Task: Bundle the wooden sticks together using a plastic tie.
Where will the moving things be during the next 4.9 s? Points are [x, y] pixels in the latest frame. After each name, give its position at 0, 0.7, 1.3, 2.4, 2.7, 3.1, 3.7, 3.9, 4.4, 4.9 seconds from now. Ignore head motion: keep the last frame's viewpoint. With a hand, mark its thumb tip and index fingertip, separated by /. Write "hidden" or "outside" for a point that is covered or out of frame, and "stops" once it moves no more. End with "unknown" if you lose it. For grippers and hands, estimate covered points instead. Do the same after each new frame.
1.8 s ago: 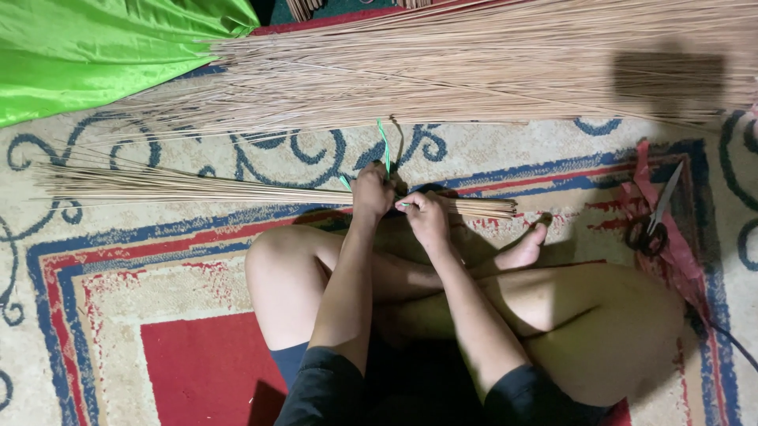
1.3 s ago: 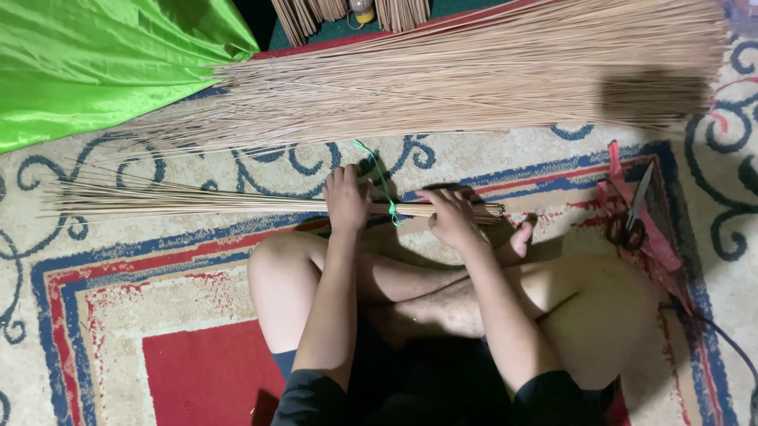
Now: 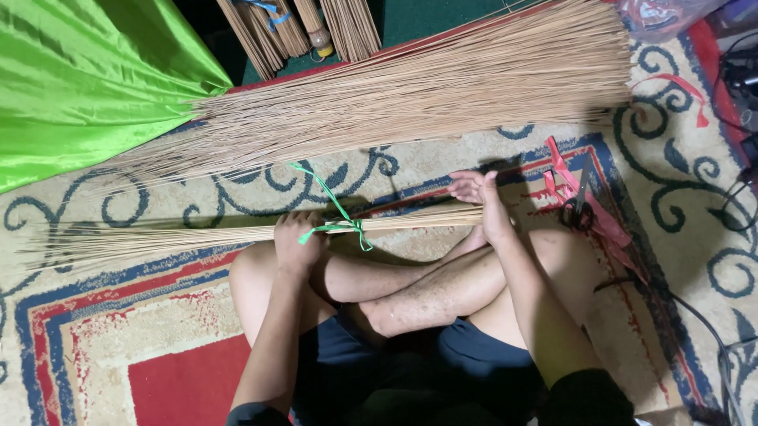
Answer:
tied bundle of thin wooden sticks: [265, 233] [261, 235] [258, 236] [256, 226] [253, 224] [254, 223] [253, 222] [257, 226] [259, 229] [263, 218]
left hand: [323, 228]/[318, 225] [320, 223]/[312, 220] [326, 235]/[314, 227] [312, 225]/[298, 221] [317, 218]/[297, 222] [328, 220]/[300, 223] [326, 219]/[300, 221] [332, 223]/[307, 224] [340, 228]/[314, 228] [338, 224]/[317, 222]
right hand: [499, 171]/[452, 173] [478, 175]/[467, 174] [512, 171]/[461, 171] [499, 192]/[486, 178] [495, 189]/[483, 179] [495, 184]/[481, 186] [485, 186]/[480, 162] [487, 190]/[480, 165] [508, 167]/[454, 172] [449, 213]/[460, 227]

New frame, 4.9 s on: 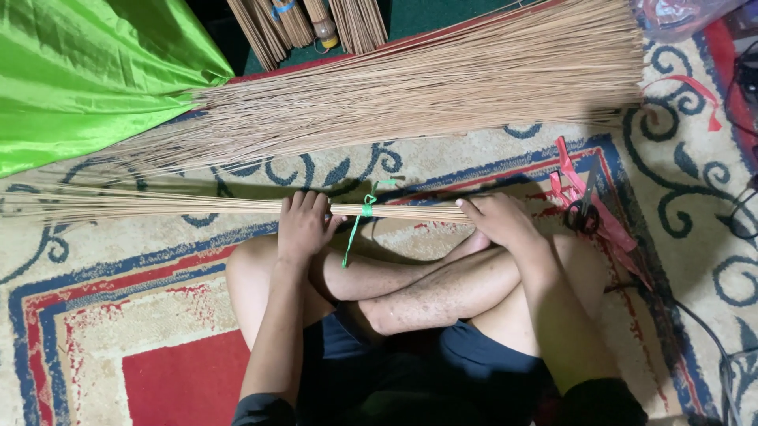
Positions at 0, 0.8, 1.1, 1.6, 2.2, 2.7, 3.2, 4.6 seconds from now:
tied bundle of thin wooden sticks: [268, 206] [279, 227] [280, 221] [278, 227] [279, 212] [284, 206] [283, 211] [259, 191]
green plastic tie: [366, 211] [369, 213] [370, 207] [380, 206] [386, 193] [379, 191] [377, 198] [383, 215]
left hand: [343, 214]/[321, 212] [368, 222]/[361, 213] [370, 220]/[362, 210] [379, 217]/[366, 215] [375, 205]/[368, 206] [367, 205]/[364, 196] [380, 209]/[363, 209] [362, 205]/[362, 202]
right hand: [455, 205]/[466, 220] [473, 190]/[486, 205] [494, 162]/[485, 163] [488, 192]/[485, 207] [489, 186]/[482, 201] [488, 171]/[480, 184] [487, 171]/[480, 188] [420, 242]/[431, 225]

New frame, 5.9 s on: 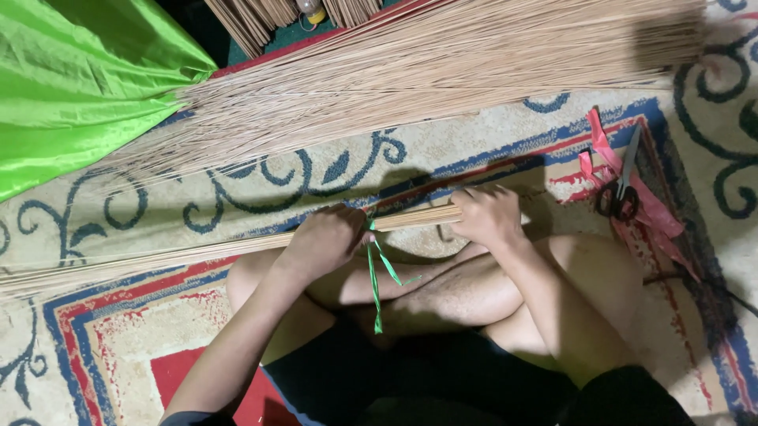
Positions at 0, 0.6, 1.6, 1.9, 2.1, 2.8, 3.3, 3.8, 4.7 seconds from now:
tied bundle of thin wooden sticks: [261, 244] [267, 226] [257, 250] [266, 254] [273, 258] [276, 250] [266, 242] stops
green plastic tie: [371, 232] [381, 221] [369, 221] [380, 223] [387, 225] [396, 213] [384, 211] [381, 211] [391, 210]
left hand: [369, 239]/[353, 233] [380, 223]/[367, 213] [363, 239]/[351, 236] [386, 235]/[366, 233] [391, 238]/[374, 236] [386, 225]/[382, 222] [376, 224]/[372, 221] [366, 221]/[363, 218] [381, 224]/[379, 220]
right hand: [459, 213]/[458, 207] [452, 217]/[451, 204] [450, 208]/[453, 209] [457, 210]/[460, 205] [463, 210]/[465, 204] [460, 201]/[462, 192] [440, 220]/[440, 202] [447, 215]/[448, 202] [457, 224]/[456, 210]

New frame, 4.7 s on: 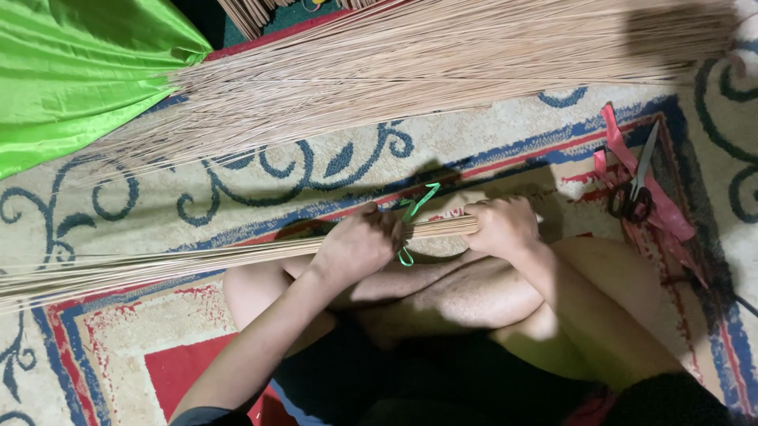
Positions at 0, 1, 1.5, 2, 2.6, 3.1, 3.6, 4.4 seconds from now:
tied bundle of thin wooden sticks: [275, 251] [272, 250] [269, 249] [291, 241] [285, 240] [286, 237] [285, 234] [287, 242]
green plastic tie: [406, 225] [400, 225] [395, 218] [402, 216] [403, 216] [408, 213] [401, 203] [407, 211]
left hand: [395, 239]/[393, 235] [396, 239]/[380, 229] [391, 234]/[379, 221] [402, 231]/[387, 220] [406, 229]/[389, 217] [405, 224]/[398, 210] [401, 213]/[390, 204] [410, 219]/[403, 211]
right hand: [469, 234]/[468, 218] [467, 210]/[472, 202] [519, 161]/[491, 144] [580, 178]/[553, 159] [550, 156]/[534, 157] [535, 158]/[528, 160] [580, 160]/[548, 138] [525, 174]/[509, 174]

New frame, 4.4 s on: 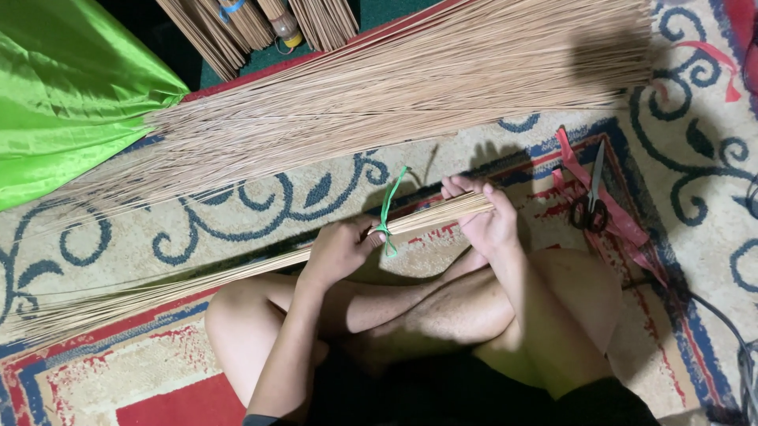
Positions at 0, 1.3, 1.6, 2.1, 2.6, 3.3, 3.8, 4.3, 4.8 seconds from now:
tied bundle of thin wooden sticks: [270, 264] [294, 263] [298, 256] [302, 260] [285, 260] [253, 241] [246, 271] [243, 272] [244, 266]
green plastic tie: [384, 226] [412, 225] [409, 224] [413, 222] [394, 221] [362, 236] [362, 251] [365, 249] [367, 245]
left hand: [387, 233]/[381, 227] [422, 237]/[411, 244] [416, 237]/[407, 234] [427, 234]/[416, 238] [388, 239]/[377, 230] [352, 246]/[350, 228] [360, 265]/[352, 248] [362, 267]/[351, 250] [362, 256]/[353, 251]
right hand: [487, 187]/[474, 187] [503, 185]/[507, 203] [504, 182]/[506, 201] [503, 182]/[506, 199] [490, 173]/[480, 174] [412, 256]/[427, 244] [430, 252]/[439, 245] [433, 249]/[439, 241] [432, 245]/[436, 234]

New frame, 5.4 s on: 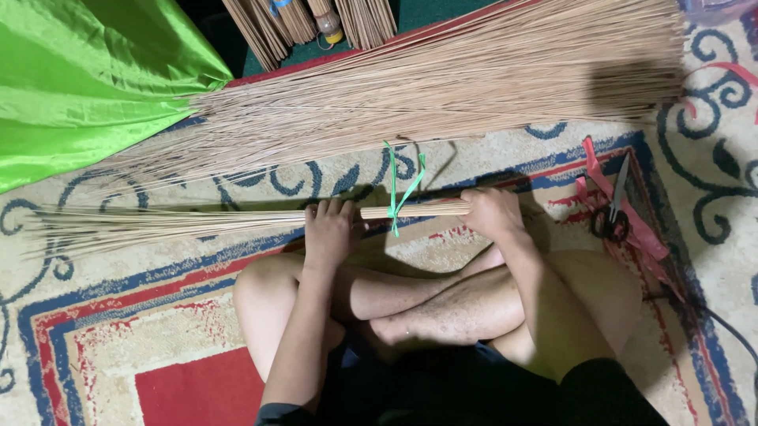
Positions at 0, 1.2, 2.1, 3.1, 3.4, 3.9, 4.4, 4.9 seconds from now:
left hand: [363, 228]/[349, 214] [370, 220]/[349, 217] [367, 220]/[348, 224] [370, 220]/[349, 224] [374, 220]/[348, 224] [377, 222]/[350, 228] [374, 226]/[352, 235] [370, 212]/[347, 234]
right hand: [458, 216]/[463, 208] [532, 151]/[482, 155] [509, 157]/[477, 167] [529, 156]/[491, 166] [542, 159]/[504, 163] [546, 158]/[505, 163] [530, 157]/[491, 169] [537, 158]/[495, 170]

